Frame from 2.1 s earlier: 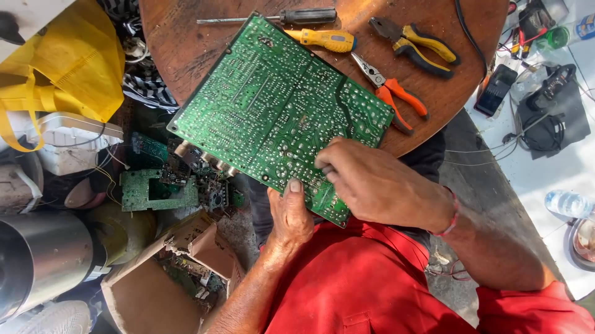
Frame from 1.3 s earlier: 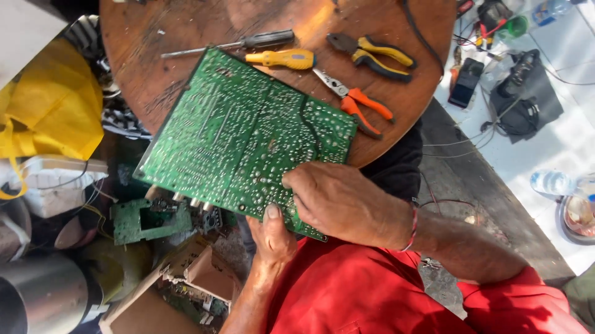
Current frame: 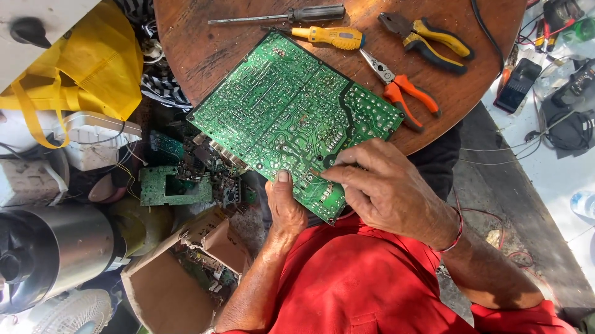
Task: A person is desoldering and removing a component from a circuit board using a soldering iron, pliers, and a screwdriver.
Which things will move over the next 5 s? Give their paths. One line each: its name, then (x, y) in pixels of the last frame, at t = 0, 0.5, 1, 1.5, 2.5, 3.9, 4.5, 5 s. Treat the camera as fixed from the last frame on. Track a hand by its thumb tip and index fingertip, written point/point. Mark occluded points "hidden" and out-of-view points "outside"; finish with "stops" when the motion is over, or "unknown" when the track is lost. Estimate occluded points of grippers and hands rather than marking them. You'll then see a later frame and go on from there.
large green circuit board: (295, 124) (279, 120) (238, 116) (246, 100) (279, 145) (296, 155) (300, 164) (292, 151)
orange soldering iron: hidden hidden hidden hidden hidden hidden outside (460, 173)
left hand: (285, 173)/(279, 197) (289, 182)/(279, 164) (307, 174)/(305, 170) (316, 164)/(307, 151) (266, 124)/(207, 84) (330, 119)/(338, 92) (319, 121)/(336, 94) (318, 114)/(334, 92)
right hand: (345, 175)/(324, 173) (389, 197)/(384, 185) (343, 167)/(339, 134) (342, 146)/(345, 121) (337, 118)/(321, 99) (433, 57)/(435, 43) outside (492, 177)/(466, 164)

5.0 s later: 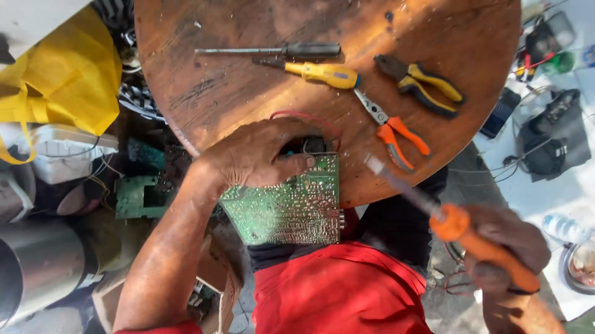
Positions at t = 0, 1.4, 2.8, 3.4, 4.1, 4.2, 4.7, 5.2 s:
large green circuit board: (284, 198) (282, 198) (282, 196) (281, 197) (295, 224) (292, 230) (294, 257) (291, 266)
orange soldering iron: (453, 225) (400, 222) (404, 211) (405, 211) (376, 176) (361, 171) (342, 150) (324, 176)
black flyback transformer with red wire: (314, 145) (312, 146) (313, 147) (311, 147) (313, 162) (313, 178) (317, 208) (318, 227)
left hand: (312, 162)/(328, 136) (310, 166)/(321, 141) (313, 166)/(319, 142) (310, 166)/(323, 138) (301, 182)/(318, 166) (295, 189)/(307, 178) (309, 227)/(307, 199) (312, 248)/(299, 239)
right hand: (485, 234)/(459, 216) (417, 240)/(411, 220) (426, 223)/(416, 205) (428, 225)/(417, 206) (351, 219)/(373, 195) (339, 209)/(355, 190) (328, 189)/(341, 167) (321, 200)/(324, 178)

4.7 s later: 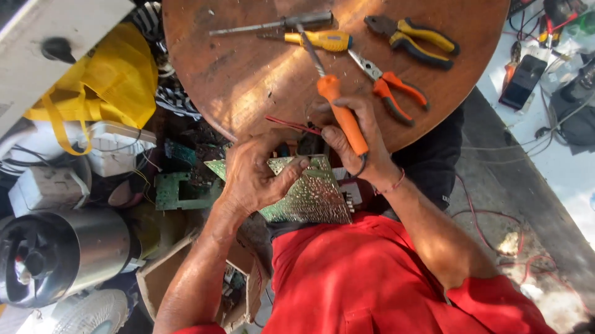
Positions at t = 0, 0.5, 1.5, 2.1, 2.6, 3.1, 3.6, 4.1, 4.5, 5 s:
large green circuit board: (293, 188) (290, 195) (260, 153) (269, 131) (263, 127) (270, 124) (266, 109) (270, 104) (276, 99) (282, 102)
orange soldering iron: (330, 90) (316, 115) (330, 84) (356, 71) (370, 107) (380, 106) (390, 101) (398, 97) (397, 105) (406, 83)
black flyback transformer with red wire: (311, 144) (312, 159) (304, 145) hidden hidden hidden (342, 124) (345, 123) (338, 142) hidden
left hand: (304, 158)/(302, 135) (306, 175)/(295, 168) (310, 205)/(273, 175) (277, 198)/(279, 160) (270, 175)/(263, 164) (270, 159)/(273, 153) (261, 128)/(259, 124) (256, 130)/(258, 125) (254, 136)/(259, 134) (271, 152)/(276, 146)
right hand: (322, 129)/(331, 106) (313, 135)/(317, 118) (320, 123)/(339, 100) (352, 97)/(367, 83) (353, 138)/(374, 125) (362, 140)/(389, 121) (357, 143)/(392, 120) (359, 142)/(394, 119) (365, 158)/(396, 129) (374, 127)/(396, 99)

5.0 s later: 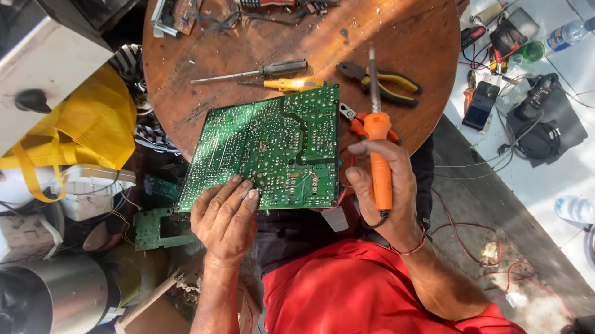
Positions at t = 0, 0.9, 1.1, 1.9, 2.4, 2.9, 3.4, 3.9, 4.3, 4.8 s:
large green circuit board: (265, 151) (256, 152) (259, 154) (245, 145) (255, 151) (243, 147) (204, 147) (192, 145) (183, 152) (217, 146)
orange soldering iron: (377, 130) (350, 124) (351, 128) (382, 187) (357, 242) (355, 247) (358, 248) (361, 251) stops
left hand: (257, 200)/(261, 193) (290, 228)/(261, 207) (311, 213)/(292, 188) (283, 208)/(283, 182) (246, 206)/(248, 181) (252, 211)/(253, 180) (267, 236)/(263, 197) (285, 241)/(268, 210) (290, 243)/(243, 211) (278, 243)/(238, 210)
right hand: (353, 170)/(370, 144) (329, 173)/(352, 133) (329, 180)/(349, 142) (402, 251)/(392, 209) (387, 273)/(374, 247) (385, 276)/(369, 250) (385, 278)/(370, 259) (386, 283)/(374, 262) (385, 283)/(372, 263) (390, 278)/(376, 260)

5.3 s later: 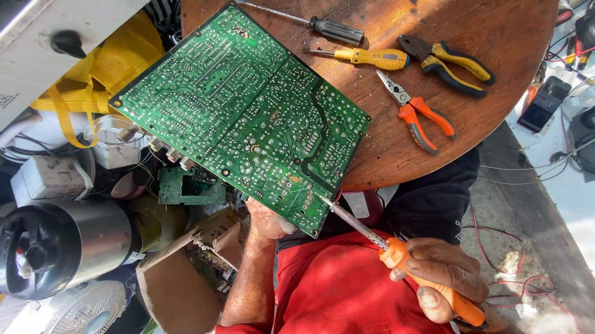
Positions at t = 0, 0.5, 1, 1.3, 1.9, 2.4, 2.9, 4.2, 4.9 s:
large green circuit board: (247, 115) (253, 116) (260, 121) (266, 120) (279, 121) (278, 121) (282, 124) (301, 95) (301, 95)
orange soldering iron: (396, 255) (390, 252) (393, 256) (388, 258) (385, 253) (381, 252) (395, 243) (329, 152) (428, 184)
left hand: (276, 207)/(255, 180) (269, 197)/(252, 173) (261, 197)/(250, 176) (259, 197)/(252, 180) (260, 189)/(258, 179) (269, 181)/(271, 176) (288, 175)/(294, 174) (185, 248)/(234, 177) (220, 215)/(261, 187)
right hand: (427, 288)/(414, 265) (420, 285)/(408, 261) (419, 291)/(407, 270) (418, 291)/(404, 270) (412, 289)/(398, 266) (408, 286)/(397, 266) (406, 284)/(407, 264) (314, 182)/(319, 166) (397, 218)/(421, 199)

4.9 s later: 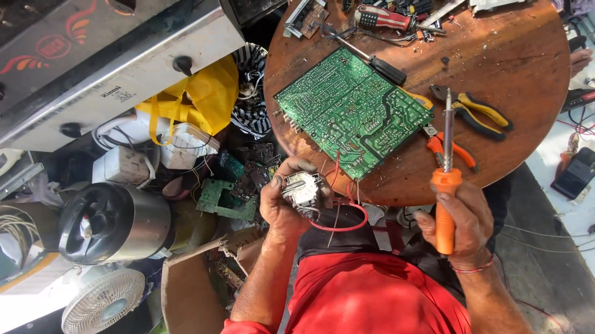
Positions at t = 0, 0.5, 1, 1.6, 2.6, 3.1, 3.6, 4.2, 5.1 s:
orange soldering iron: (447, 178) (545, 123) (513, 78) (518, 80) (518, 36) stops
black flyback transformer with red wire: (303, 190) (310, 177) (262, 151) (274, 153) (298, 124) (387, 123) (476, 143) (489, 137) (467, 130)
left hand: (280, 181)/(313, 169) (289, 170)/(307, 156) (229, 151)/(260, 116) (244, 152)/(266, 122) (282, 136)/(264, 88) (381, 161)/(333, 60) (449, 173)/(434, 72) (473, 172)/(464, 68) (434, 149)/(416, 69)
right hand: (420, 214)/(442, 196) (505, 149)/(526, 127) (528, 112)/(505, 83) (509, 101)/(524, 81) (497, 61)/(532, 37) (430, 156)/(433, 119) (457, 185)/(538, 110) (463, 172)/(546, 113) (494, 177)/(517, 148)

